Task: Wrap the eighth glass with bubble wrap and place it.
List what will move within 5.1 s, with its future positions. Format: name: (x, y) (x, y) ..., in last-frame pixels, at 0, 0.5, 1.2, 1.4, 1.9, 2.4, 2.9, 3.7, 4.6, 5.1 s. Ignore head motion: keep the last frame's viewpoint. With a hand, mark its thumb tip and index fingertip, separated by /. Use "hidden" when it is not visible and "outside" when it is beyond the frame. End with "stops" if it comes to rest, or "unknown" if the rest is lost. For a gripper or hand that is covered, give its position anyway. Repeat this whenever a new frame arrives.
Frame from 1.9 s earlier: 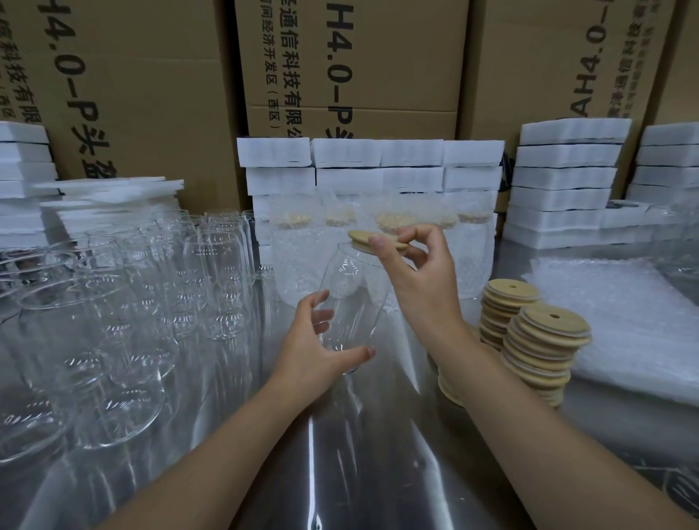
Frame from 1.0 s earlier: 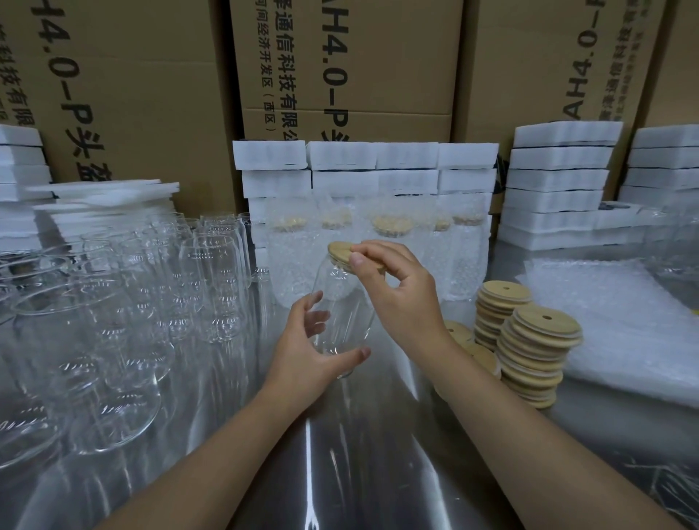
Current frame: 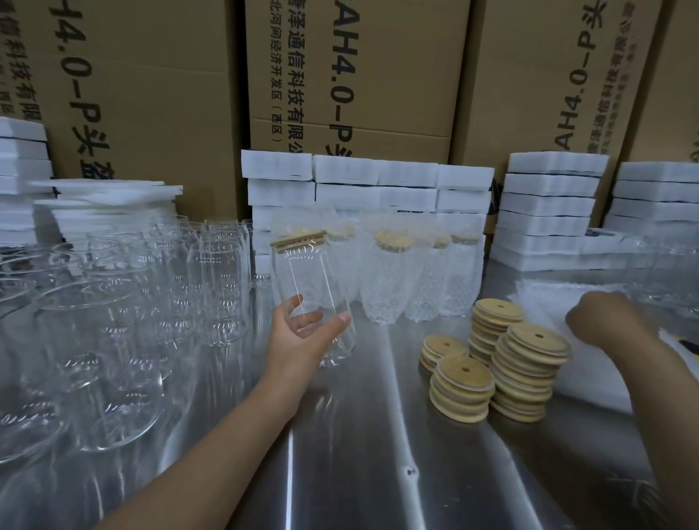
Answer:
clear glass jar: (312, 298) (302, 281) (309, 289) (311, 292) (332, 299) (353, 307) (386, 297) (381, 301) (318, 315) (327, 328)
round wooden lid: (299, 238) (288, 223) (289, 227) (295, 233) (334, 244) (374, 261) (421, 248) (400, 251) (309, 266) (323, 274)
bubble wrap bag: (584, 339) (430, 309) (403, 339) (403, 336) (404, 341) (406, 346) (391, 340) (376, 342) (346, 356) (339, 350)
left hand: (343, 315)/(304, 292) (346, 308)/(293, 273) (342, 310)/(299, 279) (346, 313)/(303, 282) (373, 339)/(315, 281) (371, 353)/(336, 283) (329, 314)/(337, 326) (314, 313)/(318, 296) (359, 319)/(274, 260) (336, 302)/(263, 250)
right hand: (587, 314)/(596, 316) (382, 301)/(380, 309) (342, 357)/(341, 329) (351, 329)/(353, 335) (364, 301)/(349, 325) (331, 318)/(370, 284) (367, 288)/(406, 271) (352, 299)/(402, 276) (354, 299)/(363, 276) (308, 367)/(334, 300)

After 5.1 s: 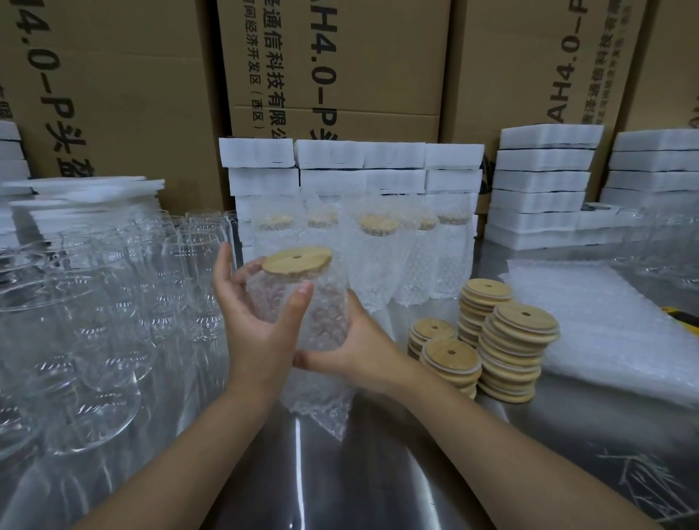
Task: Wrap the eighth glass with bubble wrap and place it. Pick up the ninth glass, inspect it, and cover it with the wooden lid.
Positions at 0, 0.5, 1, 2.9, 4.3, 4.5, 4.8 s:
clear glass jar: (304, 317) (347, 303) (338, 305) (332, 259) stops
round wooden lid: (297, 261) (363, 239) (343, 254) (333, 228) stops
bubble wrap bag: (311, 339) (349, 307) (339, 294) (333, 255) stops
clear glass jar: (197, 290) (197, 290) (197, 290) (193, 281) (306, 307) (311, 306) (314, 308)
left hand: (308, 289)/(231, 239) (369, 361)/(320, 278) (371, 352)/(318, 288) (333, 365)/(328, 357) (323, 321)/(286, 293) (327, 333)/(289, 286) (334, 343)/(282, 280)
right hand: (285, 358)/(313, 287) (328, 292)/(361, 256) (305, 307)/(359, 236) (209, 275)/(218, 251) (270, 335)/(312, 266) (274, 330)/(320, 273) (284, 317)/(329, 276)

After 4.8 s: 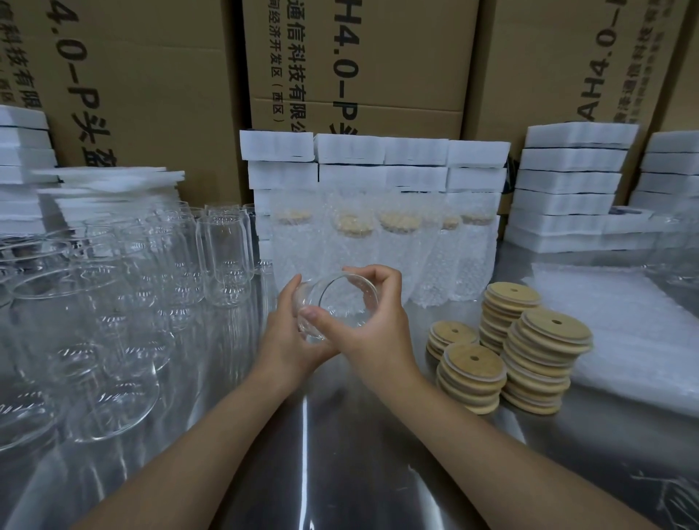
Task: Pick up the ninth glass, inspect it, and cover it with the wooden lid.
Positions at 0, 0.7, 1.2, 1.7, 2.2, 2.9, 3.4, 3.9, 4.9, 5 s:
clear glass jar: (335, 307) (330, 309) (314, 295) (317, 298) (330, 305) (304, 290) (333, 312) (338, 315) (345, 304) (350, 304)
left hand: (352, 343)/(300, 275) (371, 351)/(308, 279) (351, 329)/(306, 279) (338, 328)/(279, 271) unknown
right hand: (305, 315)/(351, 274) (359, 265)/(354, 279) (341, 295)/(335, 257) (304, 320)/(332, 263) (310, 310)/(349, 276) (339, 291)/(334, 278) (294, 335)/(330, 269) (315, 301)/(333, 270) (346, 279)/(364, 263) (349, 277)/(367, 267)

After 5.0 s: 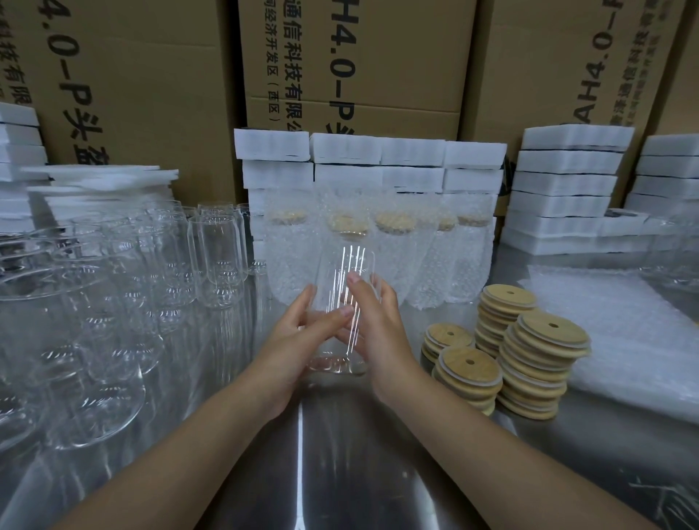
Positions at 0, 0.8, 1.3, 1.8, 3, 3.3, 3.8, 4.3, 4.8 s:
clear glass jar: (343, 306) (357, 313) (371, 299) (370, 305) (317, 294) (324, 297) (346, 304) (352, 308) (351, 311)
round wooden lid: (449, 334) (449, 334) (449, 334) (449, 334) (446, 339) (445, 341) (431, 241) (378, 251) (374, 260)
left hand: (354, 311)/(319, 276) (373, 331)/(350, 297) (369, 321)/(348, 278) (339, 295)/(353, 284) (361, 323)/(302, 276) (356, 332)/(302, 277) (367, 350)/(318, 279) (372, 360)/(327, 284) (370, 362)/(328, 287)
right hand: (342, 278)/(362, 268) (348, 270)/(380, 263) (359, 262)/(401, 258) (376, 258)/(389, 262) (414, 331)/(426, 313) (415, 332)/(424, 317) (411, 237)/(436, 238) (384, 262)/(365, 236) (385, 255)/(366, 239)

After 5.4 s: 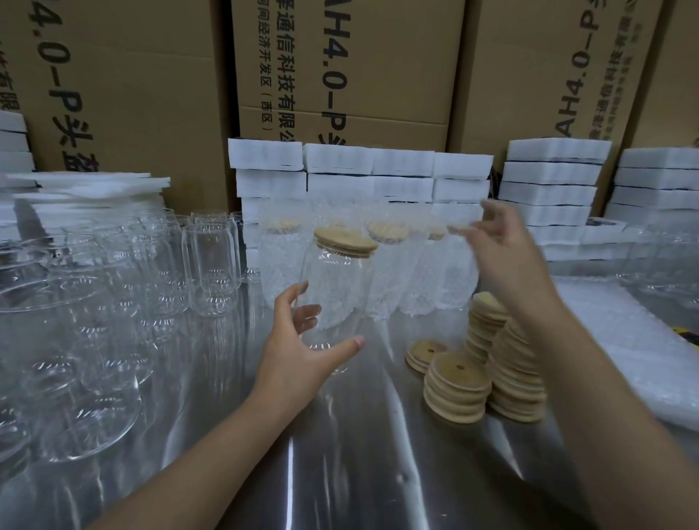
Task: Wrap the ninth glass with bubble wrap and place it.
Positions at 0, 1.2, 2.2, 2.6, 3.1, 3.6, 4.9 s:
clear glass jar: (333, 301) (293, 284) (292, 284) (297, 287) (314, 291) (352, 295) (370, 296)
round wooden lid: (345, 240) (272, 219) (270, 219) (278, 221) (312, 232) (381, 245) (395, 236)
bubble wrap bag: (623, 339) (456, 222) (382, 326) (385, 338) (391, 340) (379, 349) (373, 344)
left hand: (367, 342)/(309, 280) (335, 305)/(274, 270) (333, 302)/(275, 268) (338, 307)/(285, 272) (350, 323)/(292, 270) (344, 325)/(318, 274) (314, 333)/(316, 317)
right hand: (470, 219)/(475, 195) (526, 211)/(525, 217) (324, 366)/(329, 372) (347, 330)/(347, 346) (354, 297)/(344, 309) (323, 299)/(365, 276) (340, 288)/(386, 268)

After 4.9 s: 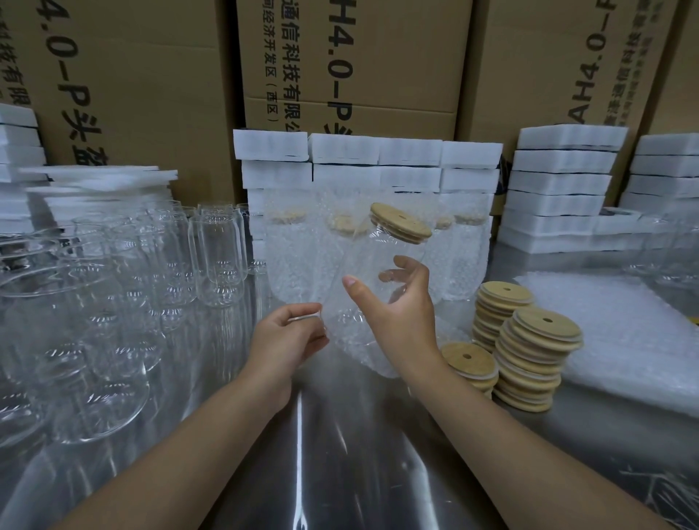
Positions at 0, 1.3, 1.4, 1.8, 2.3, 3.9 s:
clear glass jar: (375, 284) (339, 281) (325, 286) (293, 296) (363, 266) (455, 257)
round wooden lid: (400, 222) (348, 224) (320, 230) (260, 229) (391, 200) (464, 208)
bubble wrap bag: (377, 330) (354, 344) (347, 344) (304, 324) (357, 277) (455, 250)
left hand: (319, 322)/(321, 306) (369, 330)/(322, 277) (361, 320)/(312, 274) (314, 280)/(254, 250) (358, 326)/(306, 253) (354, 306)/(315, 255)
right hand: (344, 276)/(391, 257) (331, 283)/(359, 239) (331, 284)/(355, 234) (291, 358)/(321, 270) (328, 297)/(363, 253) (433, 229)/(475, 199)

